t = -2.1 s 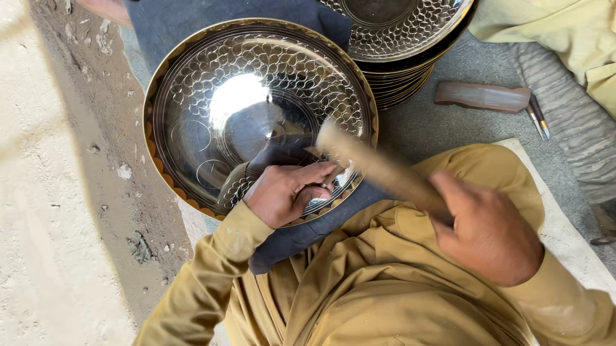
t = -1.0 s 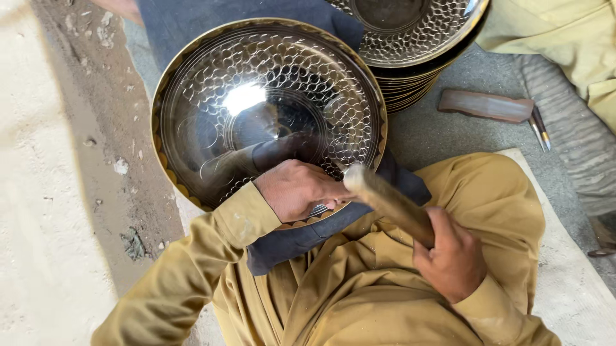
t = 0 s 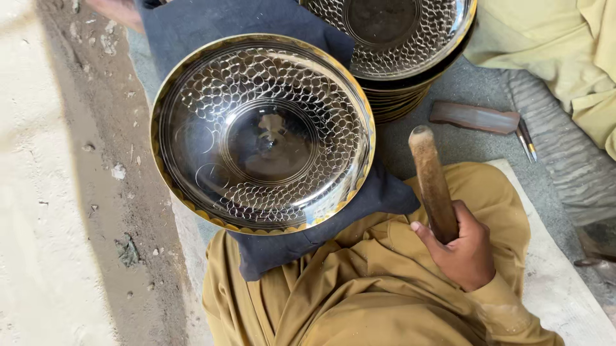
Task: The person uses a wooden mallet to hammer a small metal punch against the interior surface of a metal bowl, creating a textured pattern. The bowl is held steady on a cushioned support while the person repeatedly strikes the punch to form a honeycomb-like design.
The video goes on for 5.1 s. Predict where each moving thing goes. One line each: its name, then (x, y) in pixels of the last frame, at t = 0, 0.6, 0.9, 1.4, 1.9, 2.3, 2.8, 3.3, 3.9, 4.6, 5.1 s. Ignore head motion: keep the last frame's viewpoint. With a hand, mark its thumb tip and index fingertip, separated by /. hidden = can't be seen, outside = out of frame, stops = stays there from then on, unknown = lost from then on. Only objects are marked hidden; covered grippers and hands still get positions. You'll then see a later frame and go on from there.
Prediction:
wooden mallet stick: (436, 197) (421, 205) (419, 206) (394, 176) (405, 187) (410, 228) (349, 228) (364, 206) (465, 206) (424, 108) (408, 148)
small metal punch: (315, 195) (308, 211) (331, 194) (313, 183) (338, 189) (340, 207) (185, 256) (177, 219) (186, 208) (219, 267) (280, 190)
shiny patterned metal bowl: (263, 134) (263, 134) (263, 134) (263, 134) (263, 134) (263, 134) (269, 131) (278, 136) (292, 164) (288, 182) (273, 147)
left hand: (286, 249)/(282, 216) (304, 225)/(305, 188) (324, 212)/(337, 182) (315, 206)/(313, 174) (329, 208)/(342, 180) (324, 217)/(347, 203) (195, 244)/(195, 236) (190, 208)/(183, 191) (198, 200)/(195, 191) (235, 270)/(212, 250) (297, 213)/(279, 181)
right hand: (416, 224)/(435, 221) (407, 229)/(424, 213) (413, 236)/(431, 213) (422, 204)/(409, 163) (420, 216)/(425, 183) (424, 250)/(430, 217) (355, 226)/(350, 215) (377, 215)/(361, 193) (458, 222)/(457, 189) (397, 150)/(408, 131) (392, 182)/(404, 161)

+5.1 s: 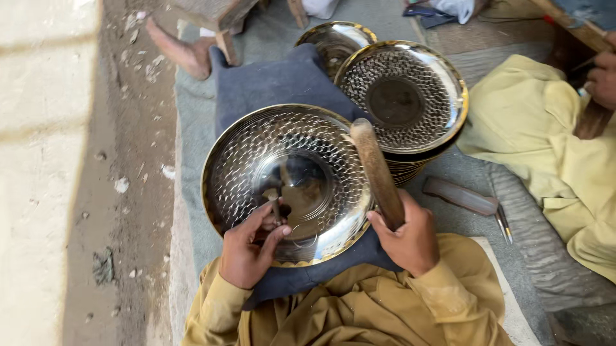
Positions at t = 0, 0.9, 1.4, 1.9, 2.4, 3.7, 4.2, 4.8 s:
wooden mallet stick: (385, 190) (391, 217) (355, 184) (385, 169) (381, 237) (367, 189) (377, 171) (384, 164)
small metal punch: (275, 209) (326, 213) (281, 202) (298, 206) (314, 210) (295, 192) hidden hidden
left hand: (286, 231)/(276, 201) (312, 225)/(334, 203) (295, 212)/(290, 202) (293, 215)/(280, 210) (310, 214)/(321, 198) (294, 204)/(298, 183) (288, 207)/(273, 200) (289, 208)/(273, 197)
right hand: (370, 215)/(381, 201) (389, 238)/(402, 210) (373, 195)/(362, 168) (354, 170)/(352, 160) (391, 259)/(397, 228) (393, 216)/(385, 185) (335, 175)/(330, 157) (346, 171)/(344, 150)

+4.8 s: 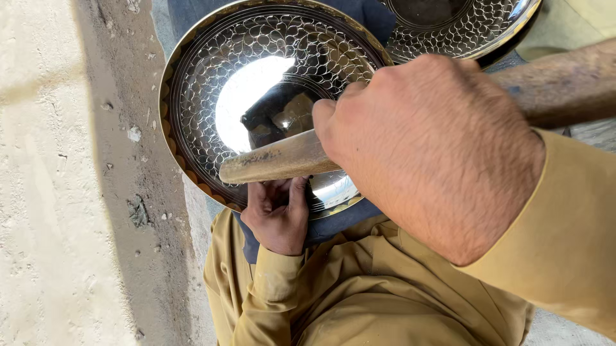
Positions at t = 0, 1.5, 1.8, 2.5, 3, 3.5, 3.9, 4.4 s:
wooden mallet stick: (424, 120) (439, 173) (420, 155) (377, 114) (439, 115) (418, 164) (433, 214) (422, 202)
small metal punch: hidden (339, 173) (302, 169) (272, 186) (287, 180) (317, 170) (349, 191) (353, 177)
left hand: (298, 176)/(277, 164) (310, 186)/(336, 160) (307, 181)/(301, 159) (299, 185)/(279, 181) (305, 183)/(286, 180) (320, 184)/(323, 159) (318, 194)/(351, 179) (319, 184)/(355, 171)
right hand: (364, 134)/(361, 103) (432, 208)/(441, 181) (432, 179)/(419, 143) (336, 114)/(321, 77) (344, 131)/(345, 86) (444, 199)/(441, 159) (403, 220)/(423, 208) (413, 222)/(435, 203)

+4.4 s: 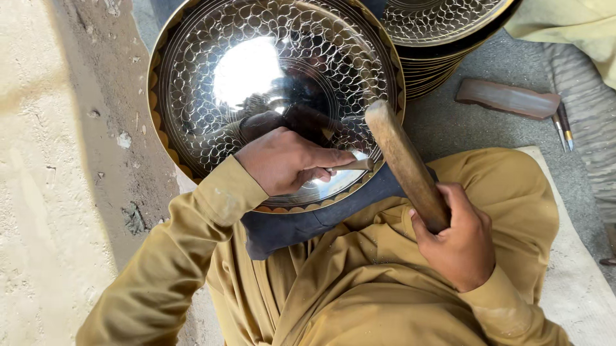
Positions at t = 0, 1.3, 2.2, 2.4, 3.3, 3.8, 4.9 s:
wooden mallet stick: (421, 187) (386, 108) (384, 100) (397, 95) (421, 195) (439, 180) (477, 287)
small metal punch: (350, 165) (260, 176) (282, 152) (282, 152) (358, 173) (365, 168) (207, 190)
left hand: (316, 173)/(352, 159) (284, 174)/(267, 171) (304, 164)/(286, 150) (303, 165)/(288, 144) (332, 182)/(365, 167) (336, 182)/(371, 163) (234, 199)/(224, 188)
right hand: (412, 208)/(434, 188) (310, 132)/(304, 108) (428, 133)/(411, 79) (436, 105)/(419, 78) (408, 210)/(429, 202) (417, 203)/(444, 202) (469, 296)/(465, 256)

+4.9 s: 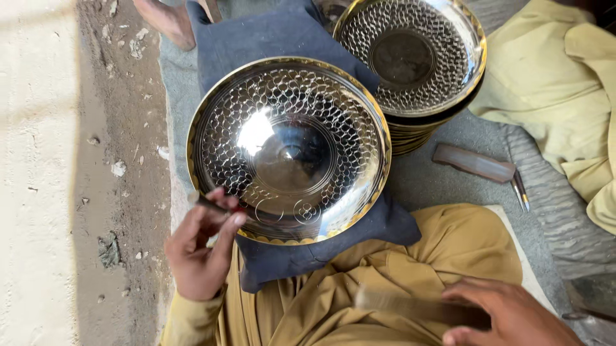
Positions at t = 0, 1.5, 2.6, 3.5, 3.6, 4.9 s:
wooden mallet stick: (452, 313) (406, 219) (385, 130) (381, 173) (365, 162) (396, 161)
small metal punch: (218, 207) (326, 181) (279, 175) (296, 185) (298, 182) (323, 169)
left hand: (240, 217)/(233, 205) (300, 188)/(336, 174) (294, 195)/(283, 170) (300, 199)/(298, 176) (300, 199)/(302, 173) (313, 186)/(331, 156)
right hand: (446, 322)/(441, 285) (415, 245)/(421, 208) (372, 163)/(397, 128) (398, 191)/(378, 159) (382, 191)/(379, 154) (393, 190)/(407, 159)

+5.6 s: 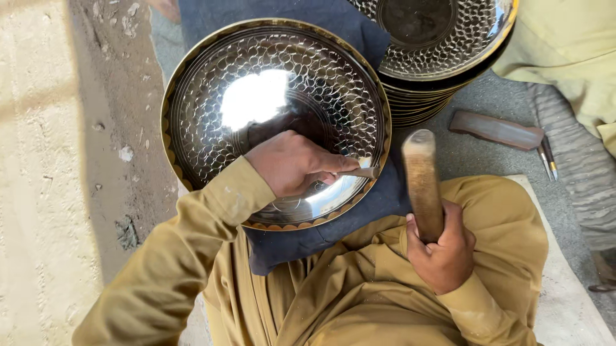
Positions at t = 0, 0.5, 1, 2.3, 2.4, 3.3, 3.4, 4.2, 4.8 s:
wooden mallet stick: (425, 200) (421, 171) (421, 137) (405, 209) (432, 199) (360, 144) (429, 142) (416, 206) (411, 159)
small metal punch: (357, 173) (331, 153) (287, 164) (348, 175) (345, 171) (288, 172) (282, 172) (344, 171) (319, 161)
left hand: (337, 180)/(361, 162) (315, 171)/(329, 143) (301, 167)/(289, 161) (322, 184)/(352, 166) (320, 182)/(346, 163) (291, 174)/(273, 164) (301, 176)/(286, 166) (325, 187)/(348, 164) (306, 173)/(320, 147)
right hand: (413, 214)/(437, 197) (428, 203)/(439, 167) (398, 136)/(394, 119) (409, 232)/(427, 209) (413, 226)/(428, 200) (362, 146)/(347, 118) (382, 141)/(355, 107) (422, 232)/(437, 194) (432, 198)/(430, 160)

